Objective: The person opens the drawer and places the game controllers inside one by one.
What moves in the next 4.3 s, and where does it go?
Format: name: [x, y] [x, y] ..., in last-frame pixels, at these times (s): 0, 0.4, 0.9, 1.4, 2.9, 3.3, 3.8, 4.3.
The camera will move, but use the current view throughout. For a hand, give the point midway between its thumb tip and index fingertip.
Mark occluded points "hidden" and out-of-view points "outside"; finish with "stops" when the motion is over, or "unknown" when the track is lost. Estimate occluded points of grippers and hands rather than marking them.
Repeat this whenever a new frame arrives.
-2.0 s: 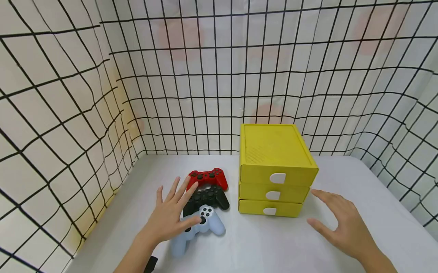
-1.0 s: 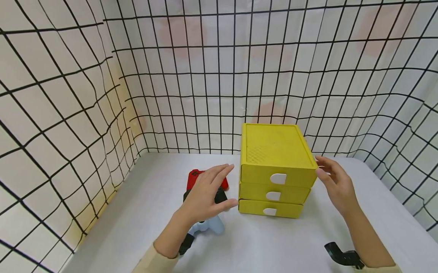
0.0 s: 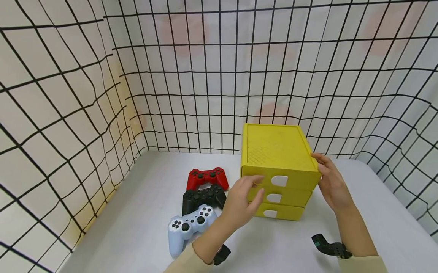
yellow drawer with white handle: [280, 179] [280, 179] [280, 179] [280, 179] [284, 194] [285, 199] [286, 204] [287, 210]
left hand: [266, 184] [272, 184] [275, 183] [278, 181] [280, 197] [281, 202] [282, 207] [282, 212]

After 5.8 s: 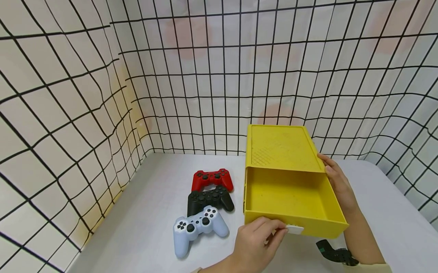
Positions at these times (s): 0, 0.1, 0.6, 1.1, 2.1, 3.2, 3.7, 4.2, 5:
left hand: [289, 228] [289, 228] [263, 224] [228, 196] [197, 171] [197, 170] [202, 174] [205, 174] [200, 168]

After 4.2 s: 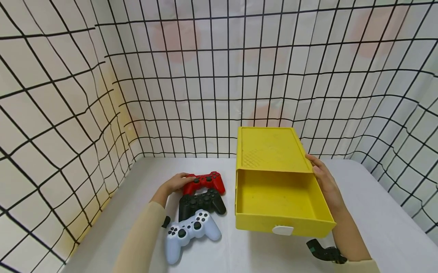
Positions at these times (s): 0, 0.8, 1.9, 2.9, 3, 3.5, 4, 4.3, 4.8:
red game controller: [204, 180] [199, 177] [191, 169] [187, 166] [186, 167] [188, 168] [192, 167] [200, 166] [227, 168]
left hand: [196, 178] [191, 172] [179, 165] [174, 161] [173, 161] [174, 162] [180, 161] [188, 160] [211, 160]

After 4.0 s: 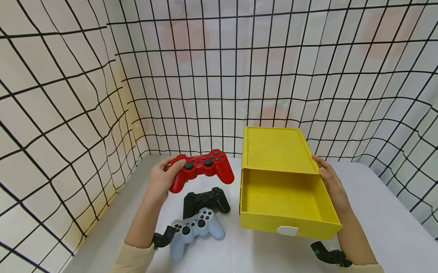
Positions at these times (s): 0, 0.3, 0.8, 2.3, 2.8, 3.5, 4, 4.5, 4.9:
red game controller: [200, 165] [208, 164] [235, 166] [289, 186] [291, 190] [292, 197] stops
left hand: [186, 159] [194, 158] [217, 159] [271, 174] [275, 179] [276, 186] [274, 195] [272, 196] [272, 199]

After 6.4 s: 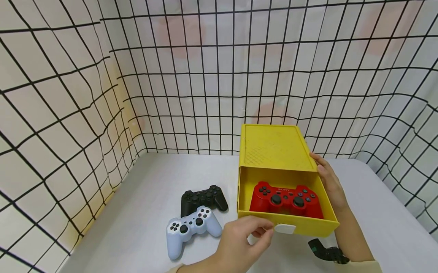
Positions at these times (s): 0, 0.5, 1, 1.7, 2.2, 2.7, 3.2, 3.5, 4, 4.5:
yellow drawer with white handle: [287, 224] [287, 223] [287, 223] [285, 214] [283, 203] [282, 197] [280, 192] [280, 189] [279, 184] [278, 179]
left hand: [276, 230] [281, 229] [282, 228] [281, 217] [278, 207] [278, 200] [277, 194] [276, 192] [276, 186] [275, 182]

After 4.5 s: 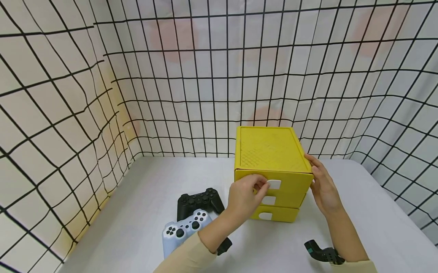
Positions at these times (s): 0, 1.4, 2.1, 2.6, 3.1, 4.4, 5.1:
yellow drawer with white handle: [270, 199] [270, 199] [270, 199] [270, 200] [271, 205] [273, 219] [274, 225]
left hand: [271, 184] [266, 196] [267, 198] [267, 200] [269, 205] [270, 222] [270, 227]

